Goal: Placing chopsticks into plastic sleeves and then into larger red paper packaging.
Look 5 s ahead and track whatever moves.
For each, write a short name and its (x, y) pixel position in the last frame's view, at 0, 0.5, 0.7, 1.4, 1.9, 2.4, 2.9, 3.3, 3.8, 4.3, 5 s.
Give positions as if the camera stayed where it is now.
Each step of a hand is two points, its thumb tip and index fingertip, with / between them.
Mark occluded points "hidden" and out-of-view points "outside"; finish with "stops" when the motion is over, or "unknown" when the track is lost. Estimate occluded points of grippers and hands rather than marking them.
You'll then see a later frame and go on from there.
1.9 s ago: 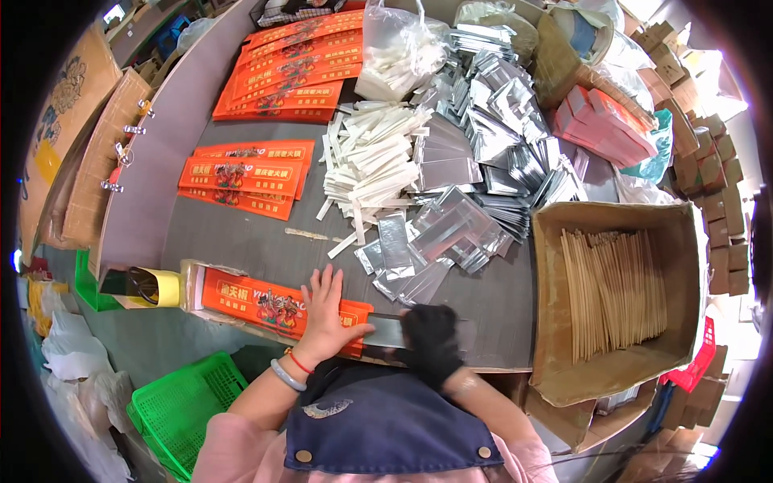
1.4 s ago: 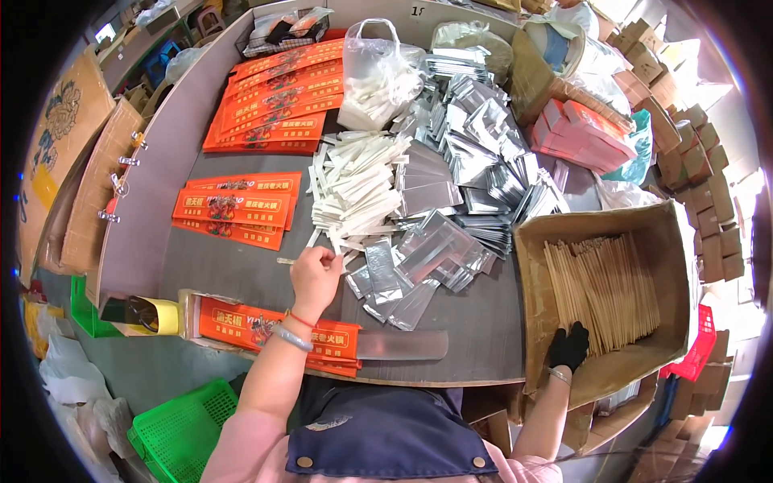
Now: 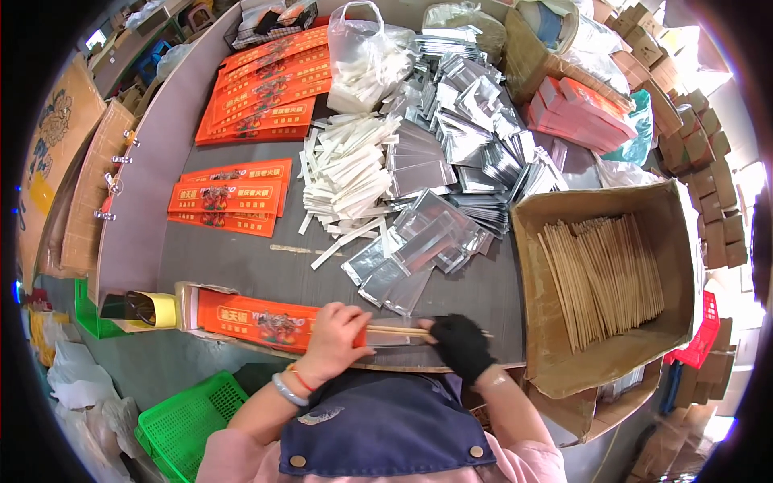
flat metal guide strip: (396, 334) (408, 324) (437, 310) (390, 334) (401, 334) (401, 334) (401, 334) (401, 334) (440, 309) (385, 336) (405, 331)
red paper sleeve: (283, 325) (294, 325) (264, 265) (219, 229) (219, 229) (219, 229) (219, 229) (219, 229) hidden hidden hidden
red paper sleeve: hidden hidden (272, 320) (272, 320) (272, 320) (272, 320) (276, 323) (297, 322) (231, 229) (218, 218) (218, 218)
clear plastic packet: hidden hidden hidden (428, 245) (428, 245) (429, 254) (398, 332) hidden hidden hidden hidden
white wrapped toothpick: hidden hidden hidden (332, 251) (361, 231) (423, 253) hidden hidden hidden hidden hidden
left hand: (368, 355)/(369, 315) (371, 338)/(384, 323) (329, 294)/(340, 286) (359, 329)/(327, 285) (357, 244)/(353, 242) (409, 272)/(402, 259) (362, 351)/(362, 315) (379, 336)/(385, 302) (307, 278)/(307, 262) (361, 334)/(328, 288) (368, 260)/(362, 257)
right hand: (430, 340)/(427, 326) (393, 348)/(404, 308) (429, 339)/(451, 303) (371, 356)/(383, 319) (562, 308)/(574, 303) (559, 313)/(567, 308) (440, 339)/(442, 330) (395, 338)/(402, 316) (437, 335)/(458, 302) (378, 357)/(388, 319) (561, 300)/(570, 300)

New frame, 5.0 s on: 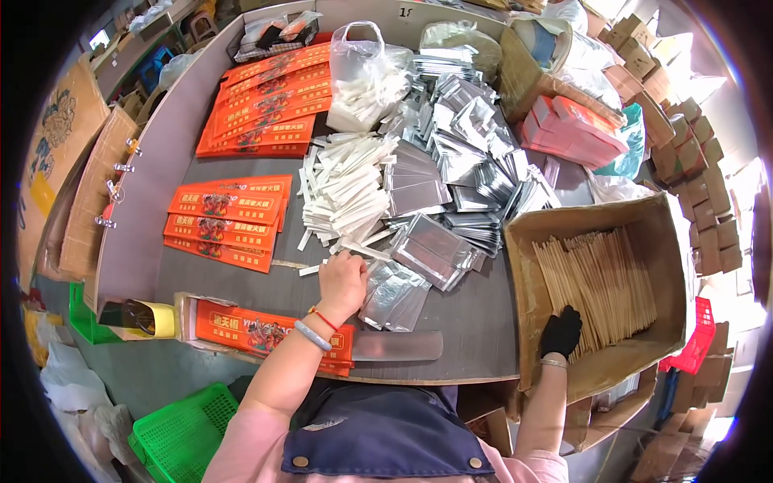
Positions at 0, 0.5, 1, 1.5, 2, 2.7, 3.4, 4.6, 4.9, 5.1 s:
red paper sleeve: (271, 334) (271, 334) (273, 335) (300, 336) (253, 271) (221, 236) stops
pair of wooden chopsticks: hidden (537, 292) (444, 326) (413, 339) hidden hidden hidden hidden hidden hidden
pair of wooden chopsticks: hidden hidden hidden hidden hidden hidden hidden (526, 291) (422, 350) (403, 336)
clear plastic packet: hidden (378, 277) (395, 346) hidden hidden hidden hidden hidden hidden hidden
clear plastic packet: hidden hidden hidden hidden hidden hidden hidden (401, 343) (381, 345) hidden
white wrapped toothpick: (368, 251) (364, 269) (388, 347) hidden hidden hidden hidden hidden hidden hidden
white wrapped toothpick: hidden hidden hidden hidden hidden (329, 265) (313, 270) (392, 347) hidden hidden
left hand: (366, 276)/(360, 273) (360, 295)/(349, 280) (370, 362)/(369, 334) (373, 359)/(379, 322) (311, 302)/(318, 288) (359, 343)/(330, 291) (328, 277)/(327, 277) (381, 355)/(381, 332) (354, 366)/(354, 326) (368, 362)/(371, 322)
right hand: (555, 314)/(564, 314) (548, 327)/(555, 327) (487, 345)/(488, 333) (426, 346)/(430, 335) (433, 356)/(452, 324) (379, 358)/(385, 322) (576, 289)/(587, 296) (537, 338)/(546, 328) (447, 358)/(441, 347) (435, 343)/(439, 332)

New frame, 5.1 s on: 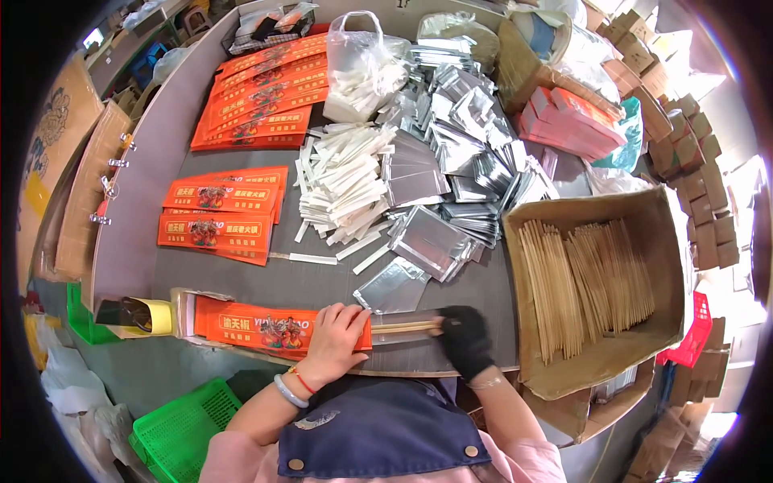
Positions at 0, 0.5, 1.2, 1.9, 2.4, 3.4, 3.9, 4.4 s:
flat metal guide strip: (405, 328) (406, 334) (387, 342) (398, 338) (398, 338) (398, 338) (430, 323) (381, 342)
red paper sleeve: (284, 330) (264, 323) (208, 262) stops
red paper sleeve: hidden hidden (269, 328) (269, 328) (269, 328) (294, 329) (212, 221) (212, 221)
white wrapped toothpick: (371, 260) (371, 260) (371, 260) (380, 277) (398, 284) hidden hidden hidden
left hand: (367, 354)/(370, 314) (353, 341)/(361, 328) (358, 339)/(323, 292) (372, 291)/(368, 287) (386, 293)/(384, 278) (374, 346)/(385, 316) (327, 316)/(313, 278) (355, 341)/(322, 295)
right hand: (435, 334)/(439, 323) (409, 353)/(422, 316) (385, 363)/(393, 328) (538, 327)/(548, 324) (543, 326)/(550, 323) (387, 348)/(395, 322) (430, 348)/(451, 315) (374, 364)/(386, 326)

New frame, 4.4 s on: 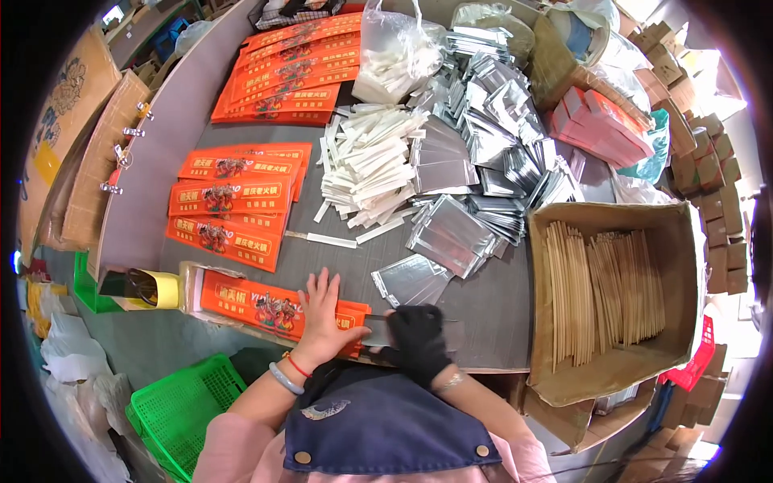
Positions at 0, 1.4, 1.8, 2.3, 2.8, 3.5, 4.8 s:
flat metal guide strip: (393, 332) (423, 326) (423, 326) (443, 311) (428, 335) (421, 326) (421, 326)
red paper sleeve: (280, 310) (282, 308) (300, 314) (264, 251) (223, 222) stops
red paper sleeve: hidden hidden hidden (281, 308) (281, 308) (281, 308) (303, 315)
pair of wooden chopsticks: hidden (442, 318) (423, 322) hidden hidden hidden hidden
clear plastic packet: hidden (414, 324) (399, 329) hidden hidden hidden hidden
white wrapped toothpick: (331, 240) (409, 323) (397, 333) hidden hidden hidden hidden
left hand: (366, 329)/(336, 280) (387, 336)/(394, 311) (380, 343)/(390, 304) (338, 289)/(343, 273) (367, 329)/(335, 279) (371, 241)/(369, 238) (379, 343)/(387, 305)
right hand: (384, 355)/(399, 317) (487, 335)/(485, 321) (450, 329)/(454, 321) (440, 342)/(464, 309) (437, 357)/(450, 320) (552, 323)/(566, 319) (448, 330)/(453, 320)

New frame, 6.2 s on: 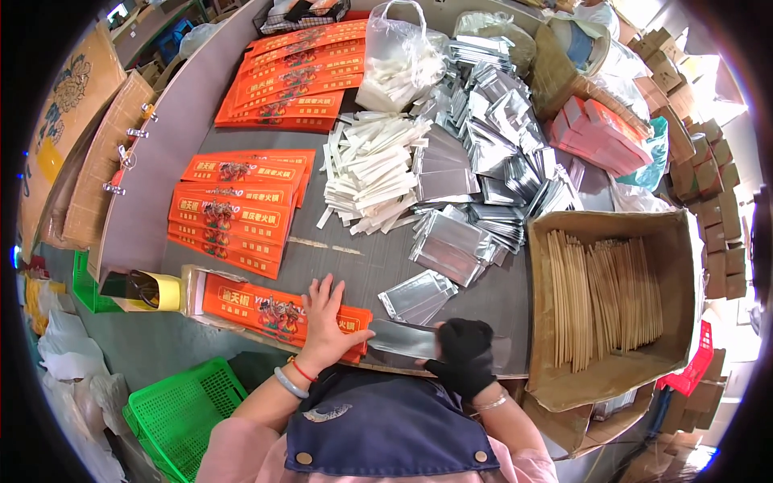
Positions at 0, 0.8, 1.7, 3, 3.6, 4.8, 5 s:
red paper sleeve: (284, 314) (284, 314) (284, 314) (311, 316) (236, 202) stops
white wrapped toothpick: hidden hidden hidden (383, 264) (383, 264) (438, 267) (439, 267)
left hand: (371, 334)/(341, 285) (381, 275)/(381, 266) (426, 282)/(430, 268) (387, 338)/(407, 313) (371, 331)/(342, 282) (424, 273)/(429, 259) (425, 276)/(432, 259)
right hand: (416, 360)/(433, 325) (554, 333)/(568, 329) (553, 337)/(559, 334) (399, 343)/(416, 318) (436, 357)/(455, 326) (553, 337)/(561, 335) (553, 337)/(561, 334)

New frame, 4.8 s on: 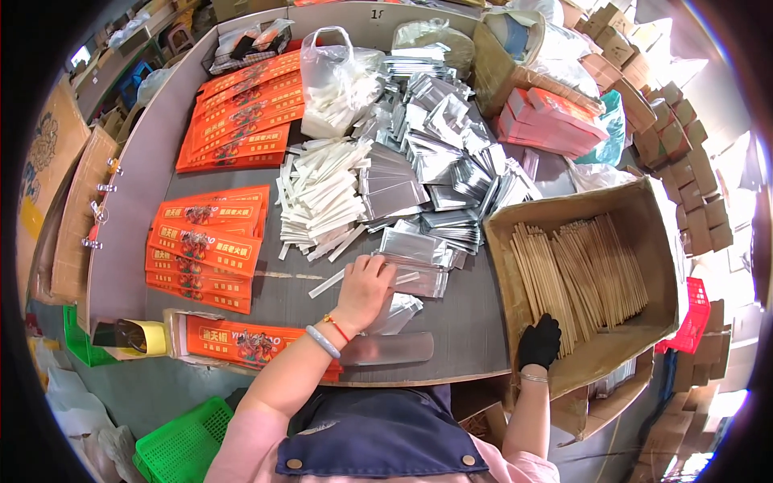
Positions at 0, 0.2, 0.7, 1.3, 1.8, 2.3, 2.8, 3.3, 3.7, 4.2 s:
flat metal guide strip: (386, 349) (386, 349) (386, 349) (386, 349) (395, 352) (410, 351) (384, 351) stops
red paper sleeve: (258, 345) (258, 345) (258, 345) (282, 349) (261, 340) (196, 232) stops
pair of wooden chopsticks: hidden hidden (520, 281) (392, 345) hidden hidden hidden hidden hidden hidden
clear plastic packet: (415, 280) (417, 282) (390, 349) (376, 354) hidden hidden hidden hidden hidden hidden
small stack of clear plastic packets: (396, 313) (396, 313) (396, 313) (396, 313) (396, 313) (396, 313) (379, 313) (381, 304) (394, 288) (394, 288)
white wrapped toothpick: (401, 279) (402, 279) (385, 344) (375, 357) hidden hidden hidden hidden hidden hidden
white wrapped toothpick: (327, 284) (327, 284) (327, 284) (327, 284) (327, 284) (327, 284) (327, 284) (331, 278) (367, 307) (388, 313)
left hand: (388, 287)/(391, 272) (390, 290)/(394, 272) (369, 357)/(369, 345) (362, 370)/(362, 333) (342, 361)/(349, 348) (346, 352)/(310, 311) (336, 309)/(322, 281) (319, 281)/(319, 278) (352, 307)/(350, 303) (376, 328)/(371, 312)
right hand: (533, 327)/(542, 324) (534, 327)/(542, 324) (536, 327)/(541, 321) (425, 346)/(427, 340) (412, 367)/(422, 333) (425, 373)/(433, 338) (402, 334)/(393, 308) (399, 322)/(404, 302) (509, 287)/(518, 282) (537, 322)/(544, 316)

